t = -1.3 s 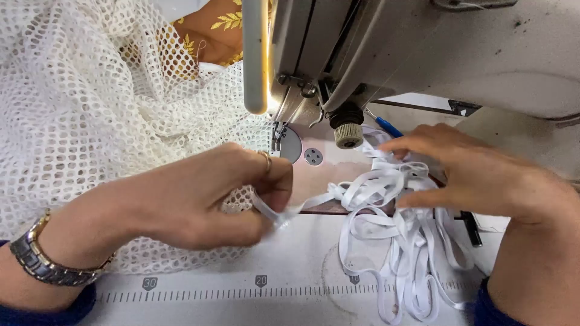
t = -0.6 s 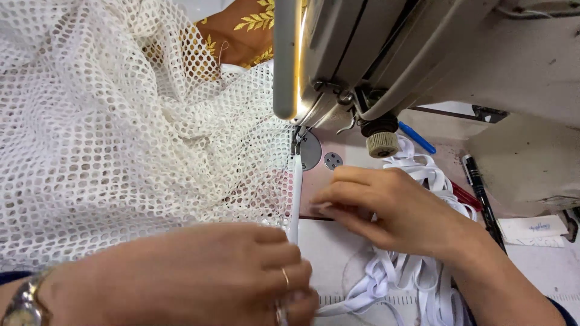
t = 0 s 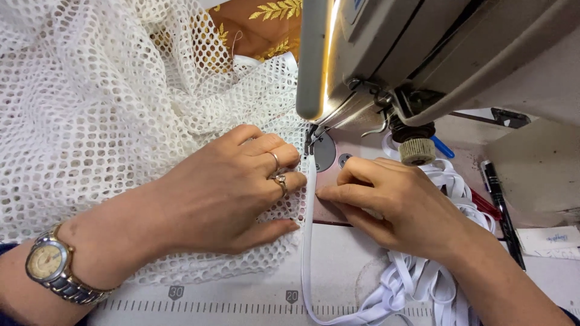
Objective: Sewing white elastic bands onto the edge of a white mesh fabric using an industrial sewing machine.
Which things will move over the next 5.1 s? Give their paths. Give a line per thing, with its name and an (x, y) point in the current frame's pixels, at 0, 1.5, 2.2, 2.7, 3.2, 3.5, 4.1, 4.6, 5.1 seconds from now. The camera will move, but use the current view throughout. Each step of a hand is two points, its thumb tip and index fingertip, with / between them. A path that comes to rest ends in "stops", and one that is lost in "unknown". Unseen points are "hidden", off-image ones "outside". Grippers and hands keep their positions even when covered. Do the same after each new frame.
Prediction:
white mesh fabric: (145, 127) (149, 133) (148, 129) (156, 132) (158, 135) (158, 136) (159, 138) (156, 137) (154, 136)
left hand: (295, 234)/(286, 185) (274, 209)/(291, 197) (312, 200)/(275, 192) (291, 197)/(289, 191) (284, 204)/(292, 192) (286, 191)/(287, 193) (300, 193)/(294, 195) (285, 197)/(294, 191) (286, 203)/(294, 196)
right hand: (339, 201)/(322, 197) (342, 203)/(309, 192) (340, 203)/(314, 195) (340, 205)/(315, 197) (339, 204)/(315, 198) (336, 213)/(314, 206) (339, 210)/(316, 204) (331, 179)/(318, 178) (327, 181)/(331, 190)

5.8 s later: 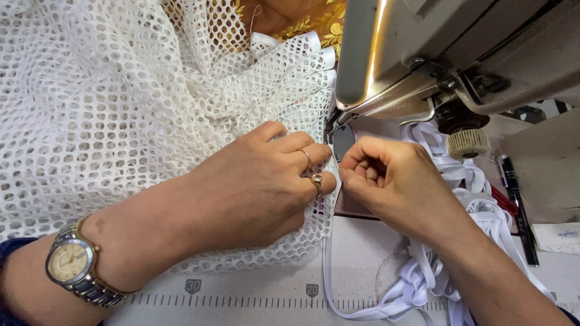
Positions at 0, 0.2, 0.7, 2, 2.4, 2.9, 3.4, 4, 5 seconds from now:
white mesh fabric: (167, 125) (167, 125) (167, 124) (172, 119) (172, 120) (172, 119) (175, 115) stops
left hand: (304, 204)/(314, 184) (305, 200)/(321, 183) (298, 202)/(305, 195) (319, 194)/(307, 197) (309, 200)/(321, 181) (308, 196)/(318, 180) (311, 217)/(325, 188) (310, 221)/(320, 189) (308, 212)/(325, 176)
right hand: (348, 176)/(348, 186) (347, 177)/(347, 187) (354, 188)/(343, 178) (357, 199)/(329, 186) (357, 200)/(331, 188) (365, 231)/(332, 230) (358, 177)/(336, 163) (353, 174)/(331, 156) (352, 168)/(331, 146)

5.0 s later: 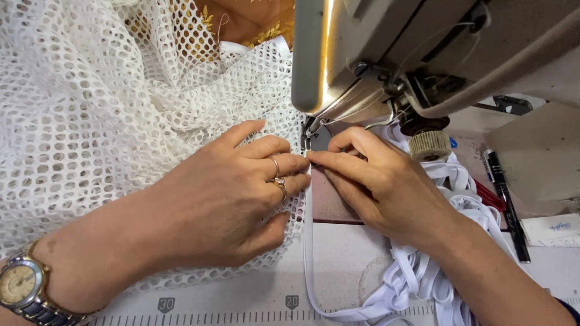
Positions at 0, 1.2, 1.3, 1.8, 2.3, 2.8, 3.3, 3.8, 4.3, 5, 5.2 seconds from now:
white mesh fabric: (147, 131) (138, 129) (137, 128) (87, 101) (82, 121) (63, 106) outside (24, 131) (95, 170) (53, 89) (53, 93)
white elastic band: (308, 231) (306, 231) (306, 231) (304, 230) (307, 219) (309, 220) (309, 220) (309, 220) (318, 223) (310, 204) (310, 204)
left hand: (286, 219)/(303, 182) (283, 208)/(292, 177) (281, 206)/(299, 171) (247, 155)/(258, 131) (209, 43)/outside outside (77, 293)/(75, 267) (297, 316)/(291, 262) (232, 89)/(215, 45) (241, 137)/(190, 145) (243, 141)/(198, 145)
right hand: (330, 173)/(308, 151) (328, 179)/(307, 156) (327, 178)/(309, 155) (332, 181)/(311, 161) (341, 179)/(316, 166) (342, 181)/(315, 168) (341, 186)/(311, 172) (346, 199)/(316, 180) (344, 206)/(324, 197) (333, 197)/(313, 189) (332, 196)/(311, 187)

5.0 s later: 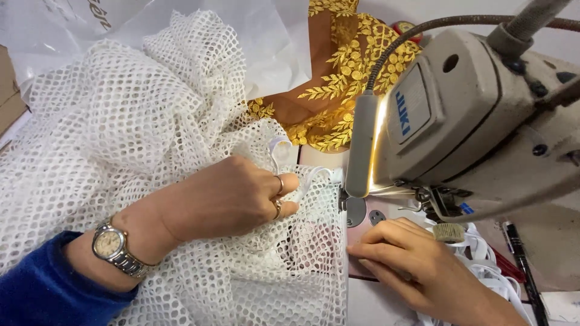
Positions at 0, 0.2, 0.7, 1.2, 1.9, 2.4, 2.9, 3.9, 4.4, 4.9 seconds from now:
white mesh fabric: (177, 168) (176, 170) (177, 168) (210, 195) (206, 193) (194, 172) (190, 184) (233, 206) (223, 201) (221, 202)
white elastic band: (344, 263) (344, 262) (344, 259) (339, 276) (349, 278) (352, 272) (350, 274) (350, 280) (346, 268) (343, 266)
left hand: (295, 205)/(257, 208) (295, 207)/(264, 209) (296, 207)/(260, 209) (320, 322)/(312, 305) outside/(316, 279) (283, 170)/(293, 151) (316, 262)/(278, 259) (345, 321)/(344, 308) (314, 263)/(324, 263) (317, 259)/(312, 265)
right hand: (366, 262)/(349, 252) (365, 260)/(347, 250) (364, 261)/(346, 251) (368, 274)/(353, 271) (375, 279)/(351, 272) (371, 277)/(352, 268) (368, 280)/(349, 271) (370, 276)/(355, 270) (366, 278)/(348, 272) (372, 268)/(355, 266)

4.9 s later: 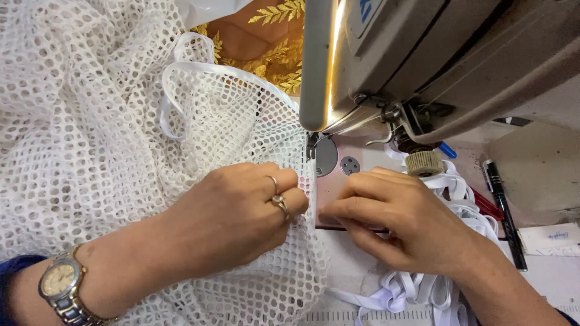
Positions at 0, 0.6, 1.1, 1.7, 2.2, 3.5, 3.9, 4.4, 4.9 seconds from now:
white elastic band: (312, 217) (314, 218) (314, 218) (315, 220) (319, 219) (321, 219) (329, 223) (319, 229) (319, 229)
left hand: (283, 213)/(276, 220) (291, 219)/(282, 211) (289, 229)/(290, 218) (300, 210)/(287, 213) (311, 215)/(295, 214) (306, 310)/(296, 231) (311, 237)/(307, 226) (276, 242)/(309, 210) (285, 228)/(318, 187)

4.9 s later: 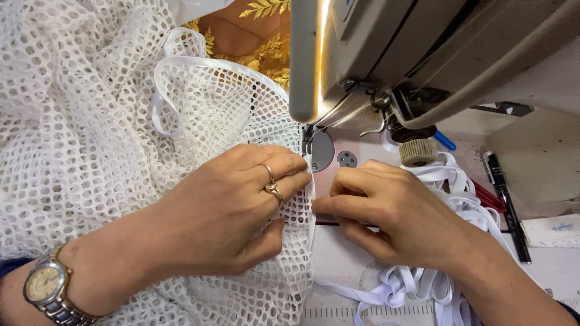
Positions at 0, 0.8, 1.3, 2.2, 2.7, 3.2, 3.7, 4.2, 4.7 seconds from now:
left hand: (278, 222)/(310, 180) (287, 221)/(308, 185) (286, 219)/(292, 198) (286, 214)/(286, 205) (282, 209)/(288, 207) (283, 205)/(288, 206) (281, 215)/(299, 200) (281, 213)/(298, 203) (280, 212)/(291, 208)
right hand: (337, 216)/(315, 211) (332, 217)/(308, 211) (332, 223)/(308, 214) (335, 222)/(308, 214) (336, 220)/(309, 212) (337, 221)/(310, 213) (336, 220)/(310, 213) (342, 201)/(319, 196) (341, 205)/(312, 199)

